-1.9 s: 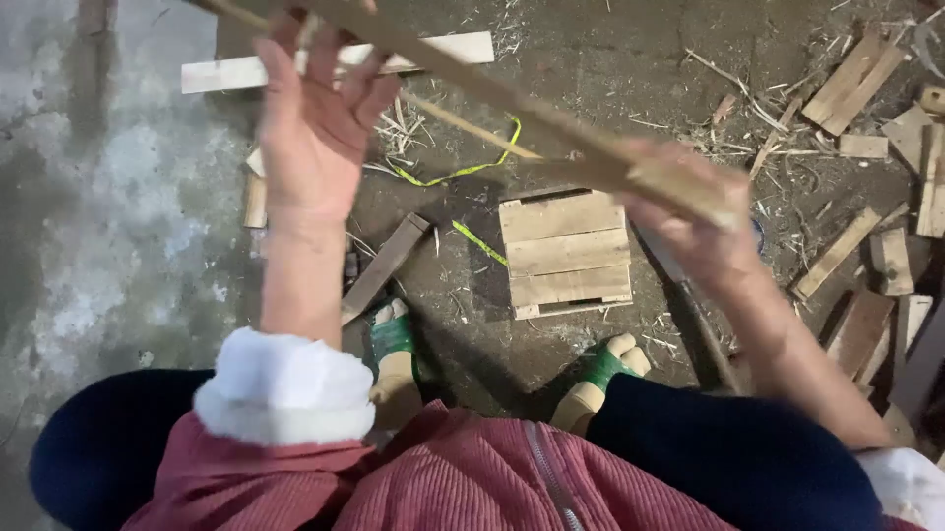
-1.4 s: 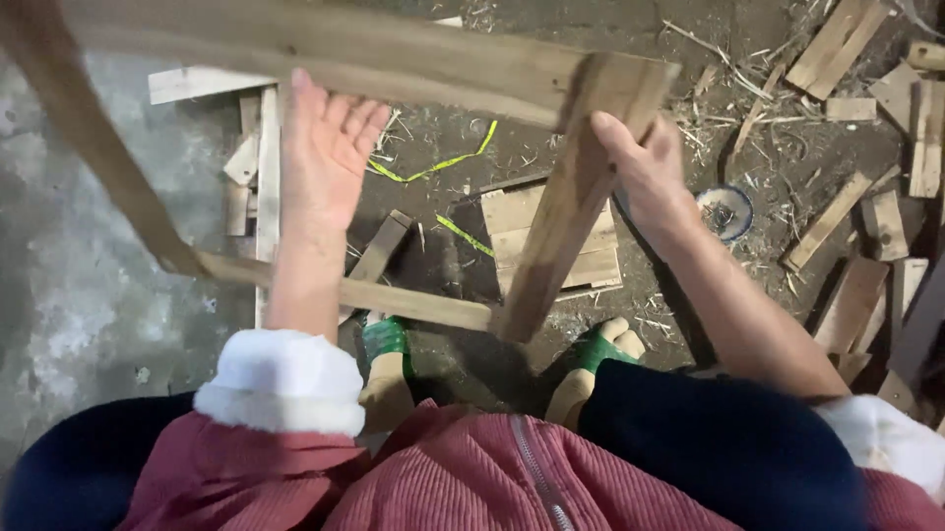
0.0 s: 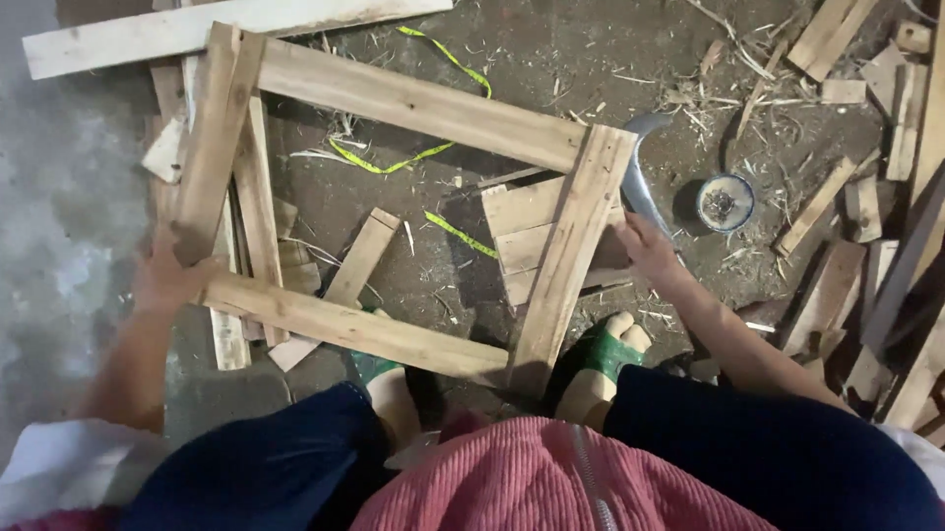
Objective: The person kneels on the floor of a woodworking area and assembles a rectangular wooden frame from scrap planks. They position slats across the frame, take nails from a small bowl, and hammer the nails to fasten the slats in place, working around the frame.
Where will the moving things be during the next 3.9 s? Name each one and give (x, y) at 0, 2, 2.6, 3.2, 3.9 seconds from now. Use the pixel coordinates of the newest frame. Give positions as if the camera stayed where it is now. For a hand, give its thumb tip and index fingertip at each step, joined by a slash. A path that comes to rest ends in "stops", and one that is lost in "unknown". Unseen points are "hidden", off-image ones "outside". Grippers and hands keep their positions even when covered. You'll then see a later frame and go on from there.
rectangular wooden frame: (396, 209) (396, 231) (442, 208) (491, 177) (448, 160)
small square wooden pallet: (539, 240) (544, 229) (564, 180) stops
left hand: (220, 265)/(167, 225) (197, 270)/(148, 252) (244, 268)/(203, 264) (324, 249)/(276, 235) (275, 256)/(240, 240)
right hand: (620, 226)/(620, 215) (614, 309)/(590, 310) (694, 233)/(639, 238) (706, 213)/(704, 213) (673, 219)/(664, 222)

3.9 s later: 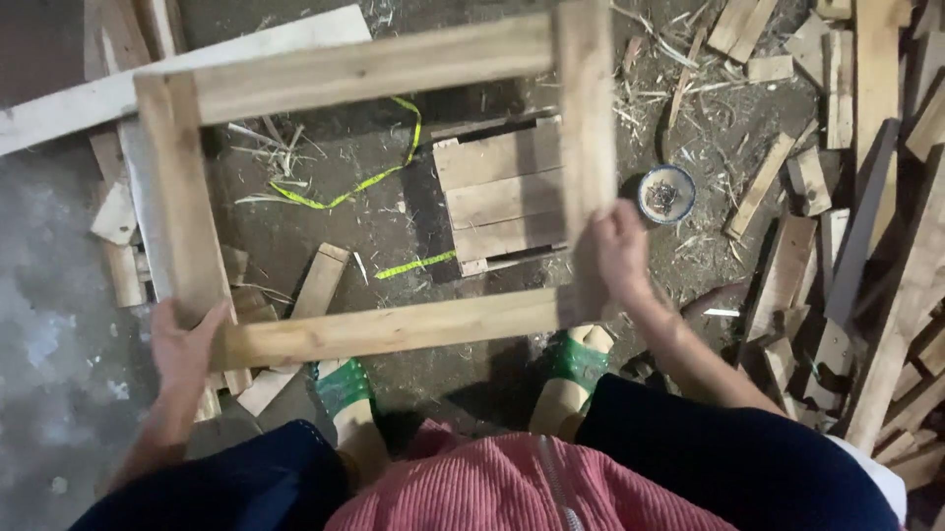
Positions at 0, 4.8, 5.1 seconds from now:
rectangular wooden frame: (387, 192) (376, 212) (376, 212)
right hand: (605, 217)/(598, 220) outside outside

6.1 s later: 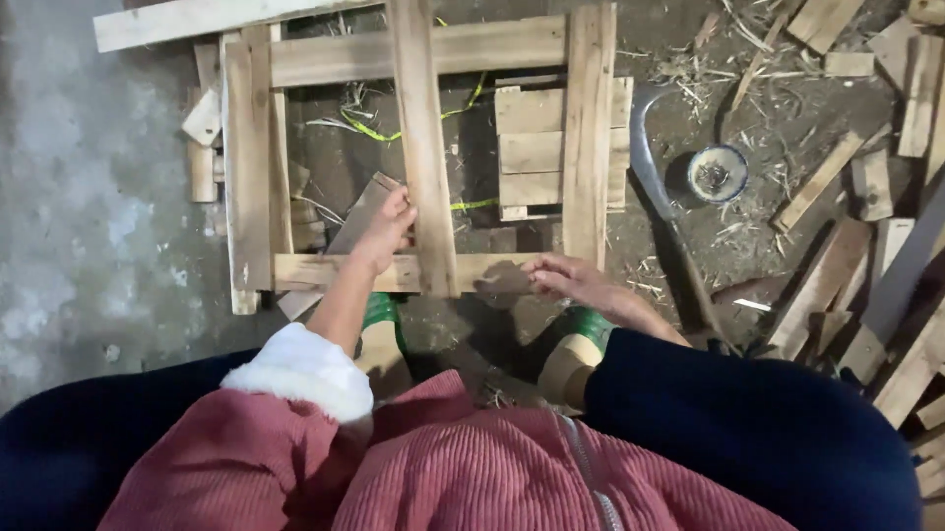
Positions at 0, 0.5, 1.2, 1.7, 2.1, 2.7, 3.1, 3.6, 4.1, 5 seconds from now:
rectangular wooden frame: (421, 159) (421, 159) (421, 159) (421, 159) (426, 151) (451, 134) (530, 133) (592, 134) (587, 136) (581, 133)
wooden slat: (422, 140) (421, 157) (412, 164) (408, 153) (413, 147) (443, 136) (527, 131) (592, 125) (594, 118) (590, 128)
left hand: (414, 212)/(418, 197) (405, 220)/(405, 204) (398, 208)/(400, 195) (400, 205)/(397, 190) (248, 214)/(222, 216) (299, 200)/(256, 188) (379, 194)/(337, 183) (438, 181)/(395, 163) (445, 184)/(403, 165) (443, 192)/(392, 171)
right hand: (537, 274)/(525, 272) (546, 281)/(536, 278) (547, 273)/(539, 270) (569, 246)/(562, 253) (599, 215)/(595, 219) (646, 200)/(641, 202) (740, 179)/(733, 181) (810, 192)/(795, 200) (777, 191)/(805, 177) (602, 208)/(605, 207)

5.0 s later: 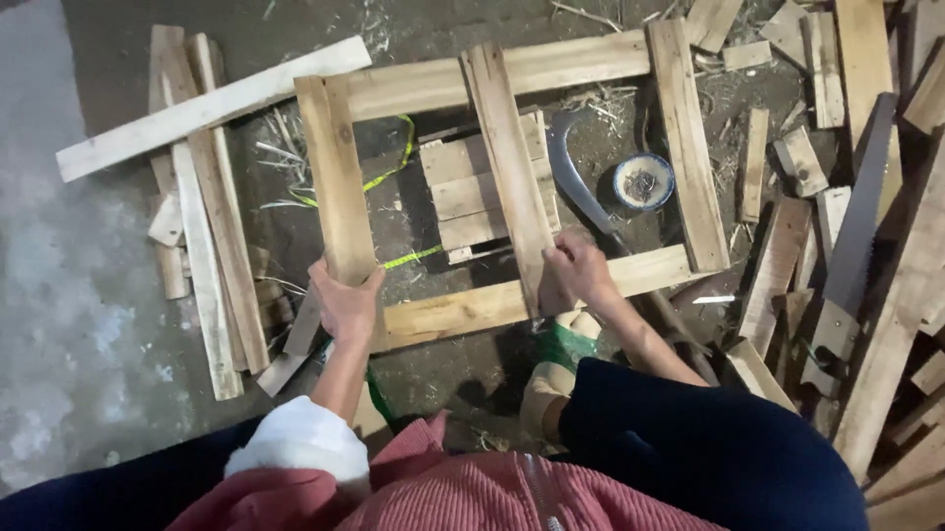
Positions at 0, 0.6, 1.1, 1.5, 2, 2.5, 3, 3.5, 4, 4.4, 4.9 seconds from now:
rectangular wooden frame: (509, 184) (503, 190) (505, 193) (504, 191) (507, 191) (499, 194) (492, 186) (490, 188) (471, 193) (466, 199) (481, 213)
wooden slat: (514, 180) (497, 194) (497, 194) (497, 194) (497, 194) (497, 194) (497, 194) (497, 194) (470, 195) (465, 198) (476, 208)
small blue-rimmed bowl of nails: (642, 181) (642, 181) (642, 181) (642, 181) (633, 176) (724, 156) stops
left hand: (381, 272)/(328, 261) (370, 282)/(326, 278) (374, 284)/(328, 282) (371, 281)/(320, 277) (376, 282)/(326, 277) (366, 284)/(318, 281) (363, 274)/(313, 267) (364, 275)/(316, 268) (332, 277)/(284, 274) (333, 284)/(292, 282) (350, 293)/(305, 289)
right hand: (544, 253)/(548, 249) (630, 183)/(643, 178) (660, 165)/(668, 172) (660, 203)/(658, 213) (640, 196)/(637, 201) (730, 172)/(722, 181) (714, 183)/(709, 196) (708, 188)/(706, 203) (645, 201)/(671, 206) (637, 210)/(656, 217) (512, 264)/(527, 286)

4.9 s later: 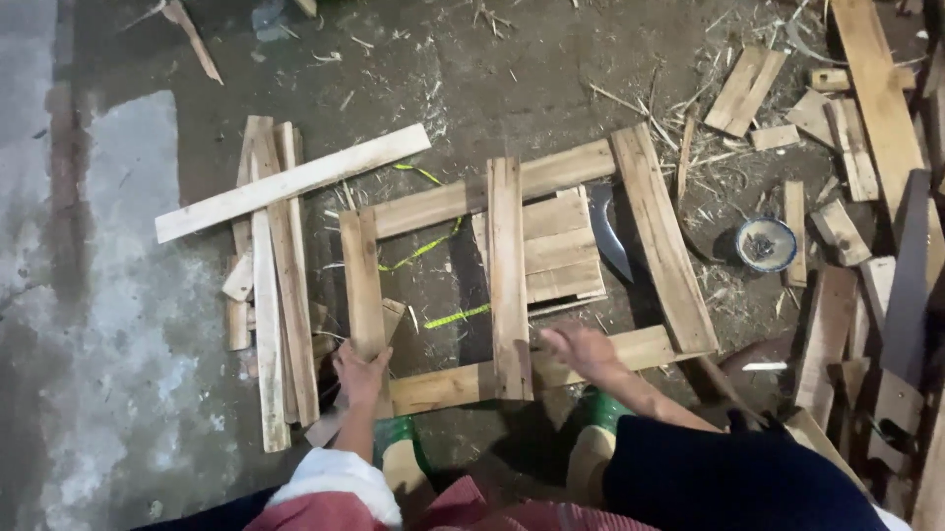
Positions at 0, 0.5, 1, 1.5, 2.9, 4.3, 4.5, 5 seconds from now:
rectangular wooden frame: (514, 277) (498, 261) (498, 261) (498, 261) (491, 266) (490, 275) stops
wooden slat: (508, 277) (501, 267) (502, 259) (503, 257) (508, 275) (509, 285) (505, 290) (515, 281)
left hand: (388, 348)/(348, 342) (492, 331)/(482, 328) (471, 320)/(467, 324) (420, 221)/(413, 223) (392, 206)/(406, 216) (389, 223)/(408, 231) (446, 281)/(445, 295) (513, 358)/(502, 350)
right hand: (540, 333)/(554, 354) (526, 348)/(527, 349) (544, 342)/(545, 345) (543, 353)/(546, 343) (546, 373)/(554, 366) (536, 321)/(534, 317) (539, 352)/(543, 344) (533, 340)/(535, 339)

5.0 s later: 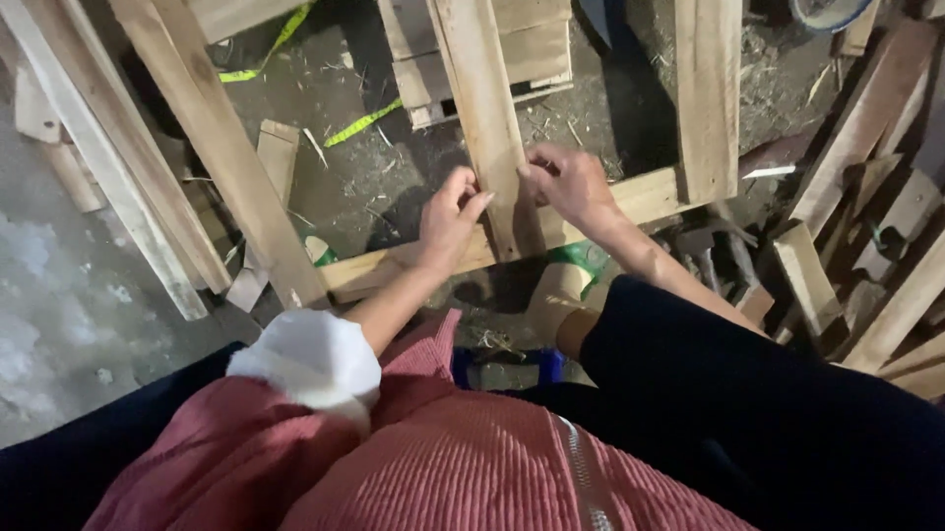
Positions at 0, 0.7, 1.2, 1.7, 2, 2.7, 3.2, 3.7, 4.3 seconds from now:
wooden slat: (483, 91) (473, 69) (467, 71) (469, 79) (467, 86) (470, 84) (466, 84) (469, 75) (466, 75)
left hand: (491, 201)/(476, 191) (489, 192)/(476, 189) (494, 193)/(481, 190) (492, 196)/(480, 192) (489, 196)/(478, 191) (489, 199)/(476, 193) (485, 197)/(473, 192) (476, 177)/(469, 186) (507, 233)/(484, 217)
right hand: (514, 176)/(517, 173) (515, 167)/(518, 162) (517, 166)/(520, 156) (518, 169)/(521, 161) (516, 170)/(518, 162) (515, 171)/(519, 166) (514, 170)/(516, 165) (683, 91)/(745, 19) (667, 131)/(748, 42)

